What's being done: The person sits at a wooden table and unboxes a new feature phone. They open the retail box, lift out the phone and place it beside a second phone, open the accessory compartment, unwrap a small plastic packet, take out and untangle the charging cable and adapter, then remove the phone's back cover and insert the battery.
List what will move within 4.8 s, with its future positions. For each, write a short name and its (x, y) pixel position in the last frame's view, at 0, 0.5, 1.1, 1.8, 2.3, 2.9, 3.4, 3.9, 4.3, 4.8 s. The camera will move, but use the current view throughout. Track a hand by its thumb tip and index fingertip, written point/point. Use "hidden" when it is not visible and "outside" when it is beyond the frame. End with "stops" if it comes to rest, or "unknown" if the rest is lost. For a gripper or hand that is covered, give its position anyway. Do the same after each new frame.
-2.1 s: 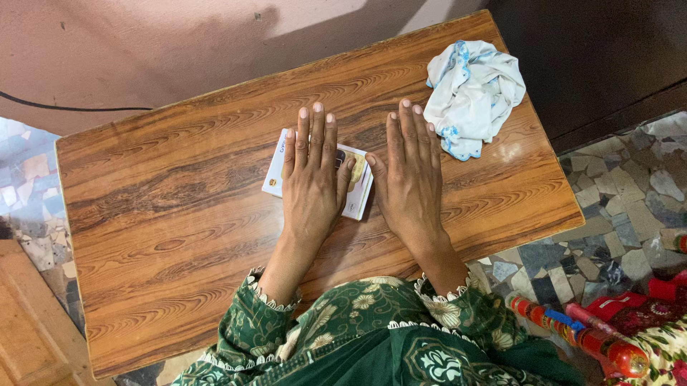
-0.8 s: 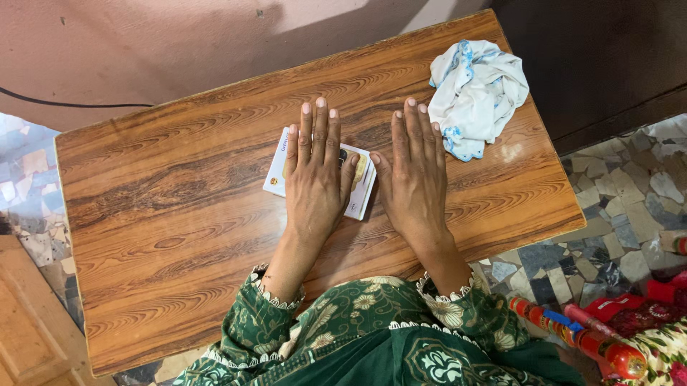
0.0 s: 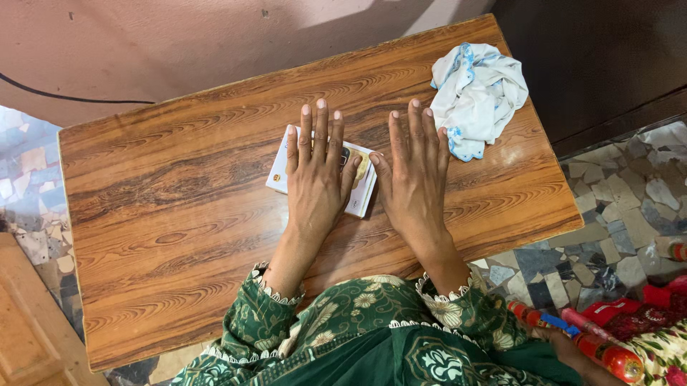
white and gold phone box: (322, 172) (322, 172) (326, 177) (321, 186) (337, 190) (340, 185) (343, 186) (345, 189) (320, 202) (302, 201)
left hand: (358, 156)/(335, 113) (354, 156)/(331, 116) (326, 157)/(299, 123) (334, 203)/(311, 162) (367, 230)/(343, 175) (374, 219)/(344, 174) (372, 207)/(344, 175) (381, 225)/(348, 184) (362, 247)/(354, 163) (324, 251)/(301, 162)
right hand: (376, 156)/(397, 112) (373, 158)/(403, 114) (346, 234)/(368, 152) (353, 233)/(385, 159) (369, 234)/(401, 165) (377, 225)/(397, 171) (380, 219)/(399, 175) (399, 204)/(403, 170) (400, 202)/(388, 181) (367, 205)/(360, 190)

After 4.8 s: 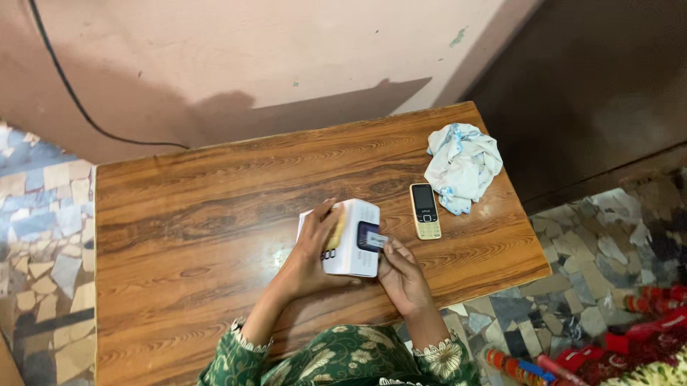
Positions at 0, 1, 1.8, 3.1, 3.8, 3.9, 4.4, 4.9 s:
white and gold phone box: (340, 239) (346, 243) (358, 239) (345, 244) (334, 238) (334, 239) (338, 232) (339, 234)
left hand: (354, 284)/(340, 206) (358, 291)/(339, 207) (364, 288)/(341, 200) (345, 273)/(354, 248) (319, 265)/(335, 245) (319, 266)/(334, 245) (338, 252)/(330, 241) (334, 253)/(332, 237)
right hand: (388, 245)/(380, 232) (384, 244)/(380, 246) (390, 241)/(389, 231) (362, 256)/(370, 243) (333, 253)/(351, 226) (332, 255)/(351, 227) (339, 257)/(350, 224) (342, 253)/(351, 219)

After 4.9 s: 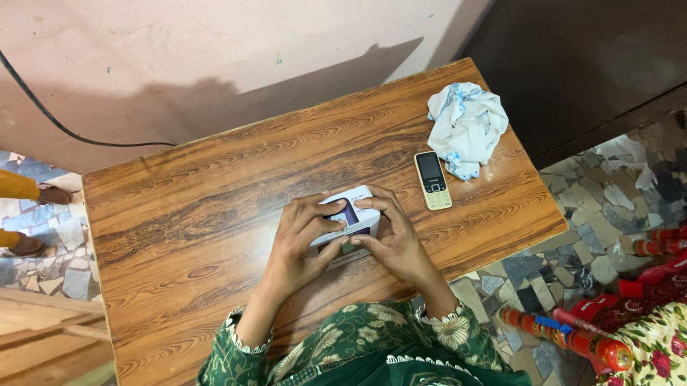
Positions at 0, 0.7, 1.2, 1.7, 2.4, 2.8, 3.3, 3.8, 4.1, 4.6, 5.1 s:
white and gold phone box: (345, 222) (343, 225) (341, 227) (338, 234) (332, 233) (331, 234) (325, 236) (327, 241) (321, 239) (317, 232) (324, 226)
dark blue feature phone: hidden hidden hidden hidden (340, 218) (335, 216) (329, 218) (327, 219) (325, 219) (319, 212) (326, 208)
left hand: (342, 243)/(338, 226) (341, 238)/(338, 225) (340, 230)/(338, 221) (329, 211)/(325, 202) (301, 199)/(304, 189) (308, 220)/(302, 203) (284, 218)/(295, 215) (281, 224)/(291, 224) (279, 224)/(287, 214) (269, 192)/(269, 187) (270, 209)/(273, 199)
right hand: (351, 241)/(356, 205) (349, 241)/(356, 201) (346, 243)/(370, 184) (350, 254)/(375, 197) (332, 276)/(374, 205) (334, 282)/(361, 206) (331, 267)/(347, 205) (344, 277)/(343, 216) (343, 271)/(335, 233) (350, 239)/(352, 217) (369, 221)/(373, 206)

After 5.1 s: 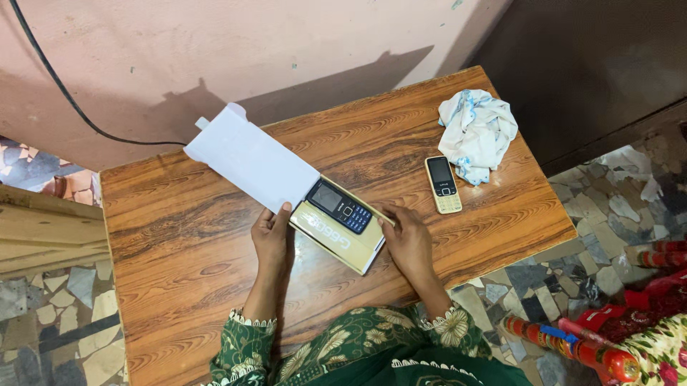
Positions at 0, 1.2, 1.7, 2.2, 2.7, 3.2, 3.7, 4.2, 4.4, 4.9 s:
white and gold phone box: (337, 224) (357, 220) (356, 218) (356, 217) (358, 218) (355, 218) (359, 220) stops
dark blue feature phone: (339, 207) (348, 206) (349, 204) (349, 204) (349, 203) (350, 204) (387, 197) (416, 196) (414, 193) (413, 191)
left hand: (285, 204)/(288, 195) (304, 240)/(305, 265) (320, 226)/(302, 208) (316, 229)/(304, 210) (331, 230)/(325, 208) (330, 233)/(326, 215) (331, 236)/(324, 213) (333, 234)/(328, 214) stops
right hand: (382, 221)/(386, 207) (360, 230)/(372, 202) (362, 228)/(382, 199) (363, 229)/(380, 199) (360, 223)/(378, 198) (361, 225)/(376, 195) (407, 208)/(416, 195) (420, 216)/(437, 209) (408, 223)/(432, 206) (416, 220)/(429, 207)

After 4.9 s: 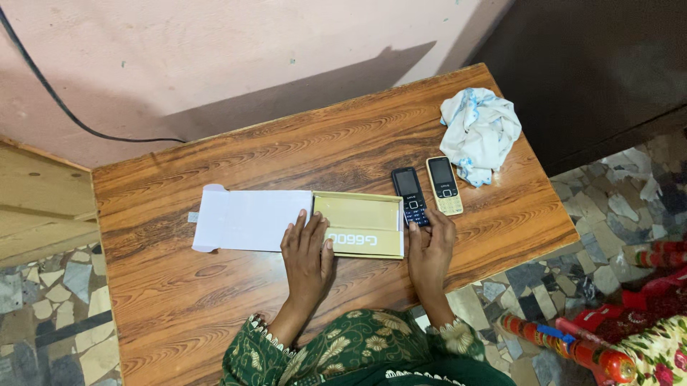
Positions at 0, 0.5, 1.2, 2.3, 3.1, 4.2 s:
white and gold phone box: (357, 225) (357, 226) (354, 225) (303, 219) (296, 222) (306, 243)
left hand: (328, 241)/(325, 221) (328, 243)/(321, 218) (336, 253)/(300, 215) (288, 259)/(276, 245) (266, 252)/(229, 217) (277, 244)/(257, 218)
right hand: (413, 225)/(427, 212) (357, 261)/(374, 223) (359, 262)/(376, 230) (370, 226)/(379, 205) (321, 255)/(319, 225) (302, 208)/(290, 197)

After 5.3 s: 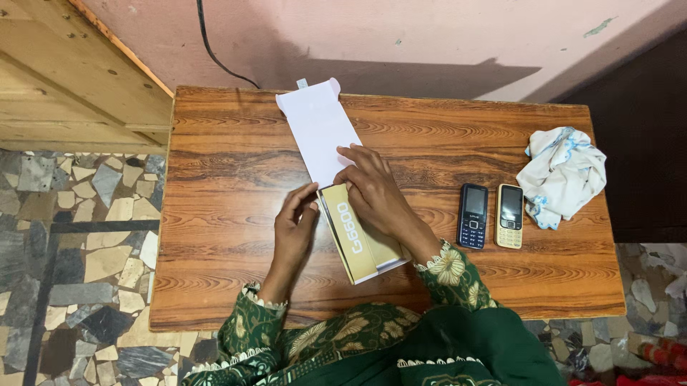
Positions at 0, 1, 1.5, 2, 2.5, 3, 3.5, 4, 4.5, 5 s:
white and gold phone box: (363, 229) (363, 215) (362, 196) (365, 195) (362, 193) (353, 188) (367, 216) (370, 226) stops
left hand: (315, 204)/(317, 187) (361, 234)/(336, 189) (425, 315)/(438, 275) (406, 286)/(411, 278) (404, 281)/(407, 271) (406, 275)/(408, 266) (387, 254)/(375, 203) (363, 196)/(383, 181) (368, 196)/(370, 184) (372, 198)/(372, 181)
right hand: (351, 185)/(342, 185) (409, 226)/(411, 218) (486, 246)/(435, 233) (495, 285)/(430, 235) (485, 269)/(436, 237) (476, 256)/(462, 251) (434, 237)/(432, 212) (397, 249)/(404, 209) (390, 253)/(395, 228) (388, 254)/(396, 223)

